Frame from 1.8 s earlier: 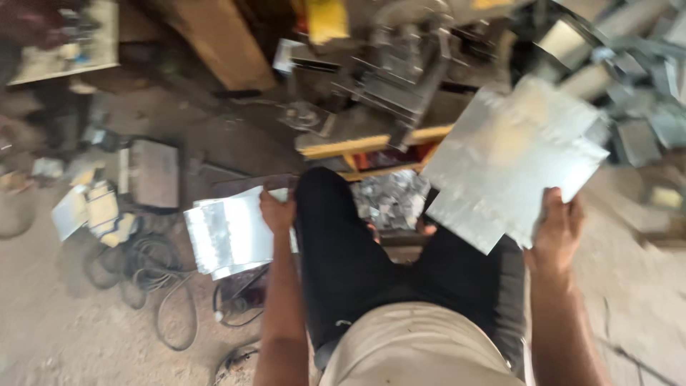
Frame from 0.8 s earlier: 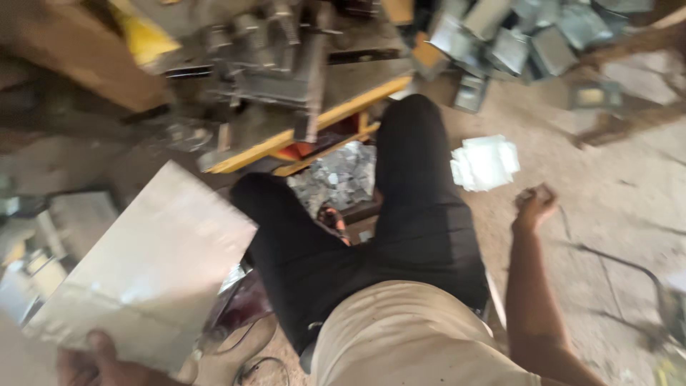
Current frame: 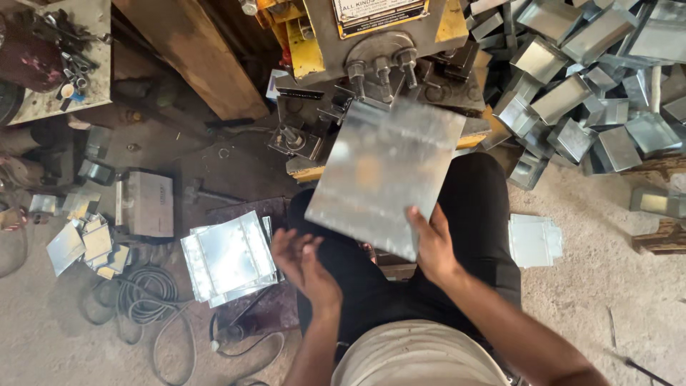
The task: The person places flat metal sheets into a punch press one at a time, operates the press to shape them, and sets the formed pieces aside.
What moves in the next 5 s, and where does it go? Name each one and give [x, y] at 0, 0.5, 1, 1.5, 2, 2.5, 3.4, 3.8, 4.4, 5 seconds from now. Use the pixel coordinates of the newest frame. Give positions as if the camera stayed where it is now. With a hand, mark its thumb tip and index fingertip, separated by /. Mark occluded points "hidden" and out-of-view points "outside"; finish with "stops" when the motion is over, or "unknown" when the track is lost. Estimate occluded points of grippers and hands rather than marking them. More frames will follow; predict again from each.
flat metal sheet: [386, 175] [394, 157] [385, 199] [385, 158] [378, 154] [408, 192] [418, 202] [394, 167] [389, 150] [601, 155]
left hand: [309, 245]/[284, 228] [380, 215]/[393, 177] [368, 257]/[361, 237] [373, 183]/[359, 166] [369, 185]/[350, 175] [379, 289]/[395, 270] [375, 247]/[371, 222] [371, 207]/[366, 194] [368, 177]/[359, 165] [260, 198]/[245, 189]
right hand: [414, 205]/[411, 190] [423, 173]/[418, 165] [421, 229]/[418, 210] [425, 150]/[422, 139] [438, 165]/[448, 138] [437, 214]/[434, 203] [446, 190]/[425, 184] [430, 183]/[425, 172] [428, 150]/[424, 143] [643, 187]/[640, 171]

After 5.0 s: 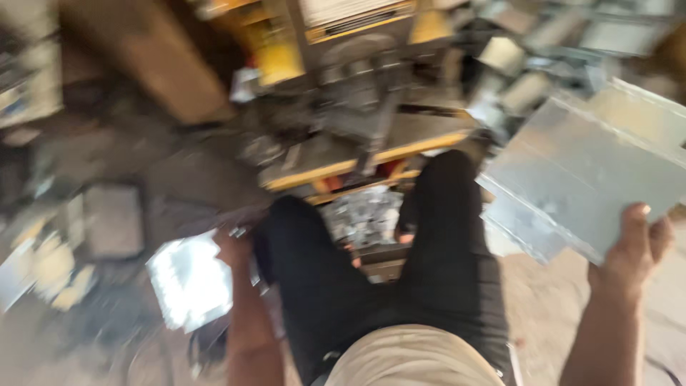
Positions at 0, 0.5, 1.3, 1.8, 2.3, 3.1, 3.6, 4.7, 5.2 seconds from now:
flat metal sheet: [593, 177] [546, 276] stops
flat metal sheet: [195, 279] [220, 258] [347, 234] [391, 199] [399, 193] [386, 230] [383, 174] [394, 190] [391, 165]
left hand: [249, 218]/[234, 209] [245, 243]/[236, 227] [261, 263]/[252, 239] [328, 287]/[303, 269] [381, 224]/[403, 192] [359, 248]/[347, 229] [363, 197]/[343, 185] [400, 267]/[388, 210] [365, 204]/[386, 182]
right hand: [633, 208]/[628, 191] [594, 264]/[578, 258] [488, 223]/[473, 211] [412, 203]/[409, 190] [416, 192]/[416, 178] [417, 233]/[415, 214] [438, 173]/[420, 167] [420, 174]/[421, 158] [422, 162]/[424, 147]

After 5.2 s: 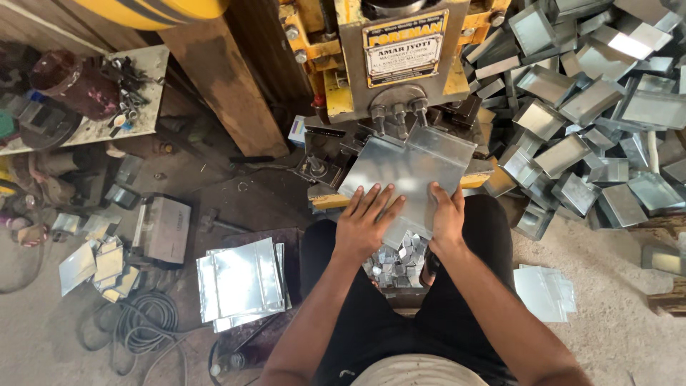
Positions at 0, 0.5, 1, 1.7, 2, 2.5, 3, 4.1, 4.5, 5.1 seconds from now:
flat metal sheet: [407, 182] [400, 219] [397, 192] [500, 214] [624, 237] [547, 292] stops
flat metal sheet: [240, 281] [240, 281] [240, 281] [240, 281] [234, 274] [248, 272] [226, 239] [412, 200] [411, 196] [405, 237]
left hand: [382, 217]/[402, 198] [376, 263]/[375, 247] [377, 210]/[374, 201] [293, 223]/[276, 215] [276, 238]/[261, 230] [277, 239]/[266, 227] [225, 246]/[218, 235] [343, 277]/[318, 247] [385, 235]/[403, 208] [382, 278]/[377, 263]
right hand: [435, 186]/[438, 174] [431, 246]/[427, 237] [431, 189]/[432, 178] [532, 225]/[530, 216] [672, 277]/[682, 263] [582, 338]/[570, 345] [568, 314]/[568, 308] [428, 229]/[428, 216] [431, 222]/[429, 211] [433, 262]/[439, 246]

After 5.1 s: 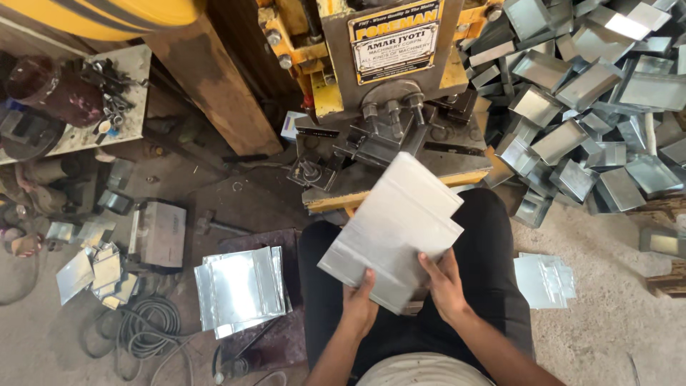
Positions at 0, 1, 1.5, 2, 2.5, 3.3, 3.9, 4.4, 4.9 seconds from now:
flat metal sheet: [392, 233] [392, 190] [415, 228] [401, 181] [403, 228] [399, 186] [592, 215] [545, 281] [545, 281]
flat metal sheet: [240, 288] [240, 288] [240, 288] [240, 288] [240, 288] [240, 288] [240, 288] [220, 283] [232, 283]
left hand: [373, 273]/[368, 258] [382, 218]/[363, 206] [337, 294]/[377, 256] [388, 237]/[395, 198] [375, 273]/[370, 253] [373, 214]/[371, 204] [286, 247]/[262, 230] [263, 245]/[253, 237] [272, 244]/[260, 231]
right hand: [423, 255]/[430, 238] [447, 204]/[457, 177] [446, 243]/[446, 232] [433, 179]/[433, 168] [430, 241]/[421, 230] [432, 191]/[428, 186] [644, 251]/[637, 230] [609, 302]/[597, 298] [555, 309]/[552, 311]

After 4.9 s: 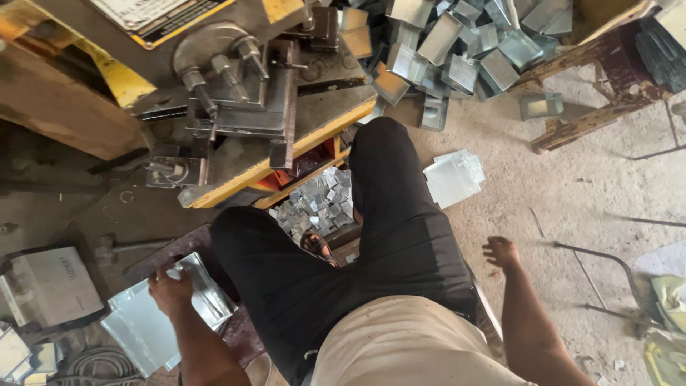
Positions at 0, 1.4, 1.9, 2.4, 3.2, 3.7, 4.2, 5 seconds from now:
flat metal sheet: [159, 320] [87, 319] [293, 215] [291, 172] [286, 164] [288, 201] [281, 186] [272, 217]
left hand: [186, 263]/[165, 254] [117, 330]/[96, 343] [251, 217]/[248, 202] [308, 244]/[299, 220] [293, 204]/[300, 178] [296, 242]/[285, 227] [285, 201]/[262, 195] [287, 242]/[281, 216]
right hand: [474, 220]/[473, 221] [386, 171]/[381, 168] [345, 234]/[341, 211] [332, 181]/[327, 172] [340, 165]/[326, 156] [337, 222]/[331, 212] [327, 179]/[320, 166] [348, 177]/[330, 159]

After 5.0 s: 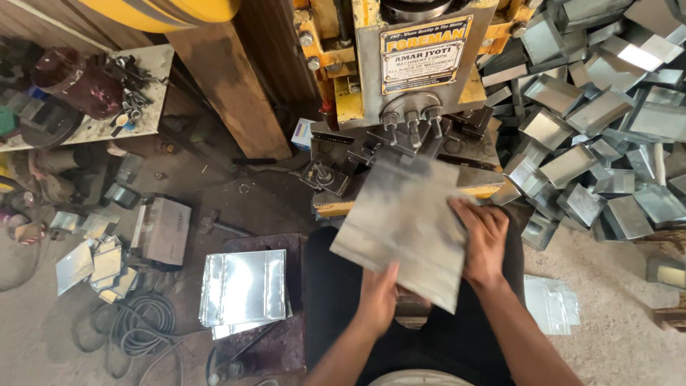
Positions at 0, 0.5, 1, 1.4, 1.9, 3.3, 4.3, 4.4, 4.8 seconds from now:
flat metal sheet: [405, 227] [422, 227] [421, 188] [428, 186] [402, 227] [479, 210] [559, 278] stops
flat metal sheet: [243, 287] [243, 287] [243, 287] [243, 287] [243, 287] [243, 287] [271, 248] [267, 252] [389, 225]
left hand: [396, 256]/[390, 236] [381, 304]/[414, 281] [399, 241]/[424, 209] [407, 227]/[425, 206] [377, 265]/[381, 256] [307, 231]/[297, 225] [242, 255]/[237, 252] [224, 254]/[217, 250] [285, 257]/[273, 242]
right hand: [461, 227]/[458, 204] [447, 251]/[447, 240] [445, 198]/[446, 190] [448, 195]/[448, 187] [445, 241]/[430, 229] [517, 221]/[514, 208] [605, 320]/[601, 320] [619, 298]/[620, 301] [479, 267]/[457, 250]

